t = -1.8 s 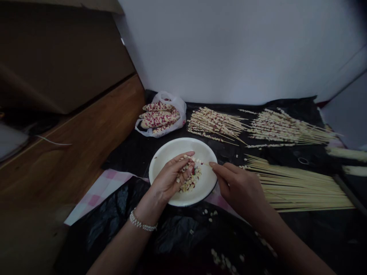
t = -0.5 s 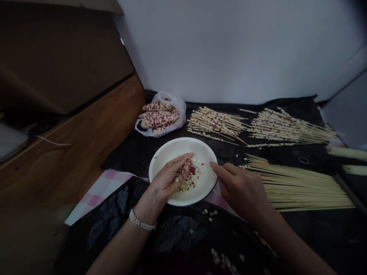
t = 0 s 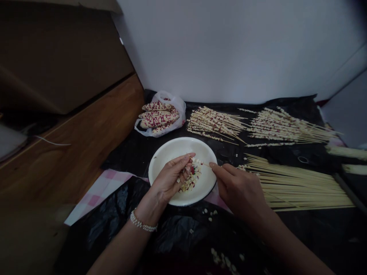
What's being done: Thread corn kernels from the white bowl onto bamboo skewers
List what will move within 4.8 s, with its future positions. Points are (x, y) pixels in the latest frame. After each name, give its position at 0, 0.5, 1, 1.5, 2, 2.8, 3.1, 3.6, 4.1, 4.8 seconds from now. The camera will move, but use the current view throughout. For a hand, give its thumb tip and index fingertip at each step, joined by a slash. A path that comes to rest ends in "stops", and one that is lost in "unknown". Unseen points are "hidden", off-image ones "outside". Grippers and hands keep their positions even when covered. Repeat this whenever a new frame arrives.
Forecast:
handful of corn kernels: (185, 170) (181, 166) (173, 163) (193, 176) (190, 173) (189, 165) (189, 166) (186, 164) (186, 167) (186, 167)
left hand: (191, 158)/(194, 154) (183, 154)/(185, 149) (175, 151)/(177, 145) (199, 163)/(202, 159) (194, 159)/(196, 152) (183, 157)/(194, 152) (189, 160)/(192, 150) (187, 161)/(189, 151) (192, 162)/(192, 155) (190, 160)/(191, 151)
right hand: (219, 174)/(210, 165) (218, 173)/(212, 157) (221, 172)/(217, 173) (219, 174)/(212, 172) (211, 173)/(209, 157) (221, 173)/(210, 166) stops

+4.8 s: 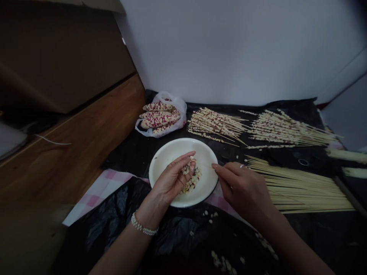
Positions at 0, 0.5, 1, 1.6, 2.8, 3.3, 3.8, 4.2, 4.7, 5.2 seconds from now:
bamboo skewer: (207, 164) (208, 164) (208, 165) (208, 165) (207, 166) (209, 164) (208, 165) (207, 165) (212, 161) (213, 160)

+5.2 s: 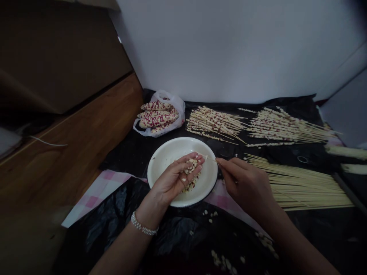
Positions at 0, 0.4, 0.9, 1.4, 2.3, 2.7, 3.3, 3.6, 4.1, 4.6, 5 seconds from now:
bamboo skewer: (212, 159) (208, 161) (207, 162) (206, 162) (206, 163) (206, 163) (204, 164) (204, 164) (204, 166) (203, 167) (207, 163)
handful of corn kernels: (190, 167) (186, 165) (187, 164) (185, 165) (183, 168) (182, 171) (182, 171) (182, 171) (182, 173) (184, 173) (186, 169)
left hand: (193, 166)/(195, 154) (186, 157)/(189, 152) (190, 162)/(192, 152) (191, 164)/(189, 152) (189, 160)/(187, 156) (188, 161)/(187, 154) (185, 161)/(186, 154) (185, 160)/(186, 154) (186, 160)/(188, 155) (190, 162)/(193, 159) (182, 155)/(194, 154)
right hand: (222, 168)/(215, 160) (220, 171)/(212, 163) (218, 171)/(211, 163) (219, 171)/(212, 163) (218, 172)/(211, 164) (218, 173)/(211, 163) (217, 173)/(209, 164) (217, 174)/(209, 166) (218, 175)/(208, 167) (217, 178)/(207, 169) (220, 173)/(211, 165)

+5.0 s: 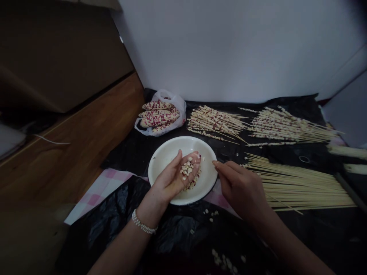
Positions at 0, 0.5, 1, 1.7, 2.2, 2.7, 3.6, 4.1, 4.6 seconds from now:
bamboo skewer: (208, 162) (200, 174) (208, 161) (207, 162) (207, 162) (206, 163) (205, 164) stops
left hand: (183, 153)/(195, 153) (170, 150)/(188, 148) (188, 165)/(192, 149) (189, 162)/(189, 156) (188, 162)/(189, 153) (189, 162)/(186, 154) (188, 161)/(186, 155) (188, 160)/(188, 154) (193, 162)/(194, 157)
right hand: (221, 172)/(212, 163) (212, 183)/(203, 176) (221, 171)/(213, 163) (219, 172)/(211, 163) (219, 171)/(211, 163) (218, 172)/(210, 164) (219, 175)/(210, 166) stops

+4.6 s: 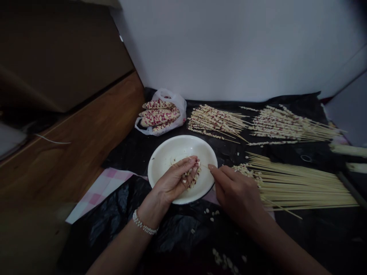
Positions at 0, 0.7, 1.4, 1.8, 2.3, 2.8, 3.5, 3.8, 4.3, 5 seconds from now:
bamboo skewer: (205, 166) (208, 163) (202, 173) (208, 164) (207, 163) (206, 163) (206, 163) (206, 163) (206, 164) (219, 168)
handful of corn kernels: (189, 174) (187, 166) (186, 166) (191, 166) (191, 165) (186, 170) (185, 171) (185, 171) (186, 170) (184, 166)
left hand: (193, 161)/(194, 157) (186, 158)/(190, 152) (175, 151)/(191, 149) (183, 155)/(196, 152) (191, 162)/(193, 153) (189, 160)/(189, 152) (188, 159)/(188, 153) (188, 159)/(187, 154) (189, 159)/(189, 154) (185, 156)/(185, 150)
right hand: (217, 176)/(209, 167) (221, 173)/(212, 164) (215, 182)/(205, 175) (221, 175)/(211, 166) (220, 174)/(211, 165) (220, 174)/(211, 165) (219, 174)/(211, 166) (220, 175)/(211, 165) (221, 176)/(210, 165) (221, 173)/(221, 154)

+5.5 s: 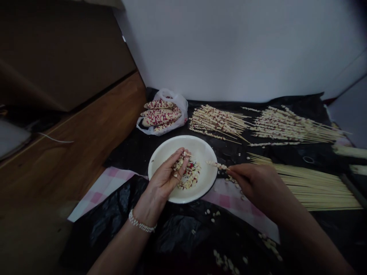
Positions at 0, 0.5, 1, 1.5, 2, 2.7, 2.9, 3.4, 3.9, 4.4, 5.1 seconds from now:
bamboo skewer: (219, 166) (215, 166) (218, 163) (199, 176) (207, 165) (206, 165) (205, 167) (209, 162) (210, 161) (214, 158) (222, 154)
handful of corn kernels: (179, 163) (192, 172) (189, 167) (192, 166) (195, 167) (192, 170) (192, 169) (191, 173) (189, 172) (194, 170) (212, 182)
left hand: (179, 154)/(180, 148) (197, 160)/(196, 155) (190, 157)/(191, 151) (178, 152)/(197, 151) (185, 155)/(201, 154) (193, 162)/(194, 153) (193, 161)/(194, 154) (197, 166)/(196, 157) (193, 162)/(194, 155) (200, 170)/(201, 154) (215, 166)/(226, 168)
right hand: (230, 172)/(229, 179) (225, 174)/(220, 177) (218, 172)/(221, 153) (219, 182)/(201, 172) (224, 175)/(208, 164) (224, 176)/(208, 165) (222, 177)/(207, 167) (225, 172)/(213, 163) (225, 171)/(213, 162) (228, 168)/(217, 159) (233, 163)/(224, 154)

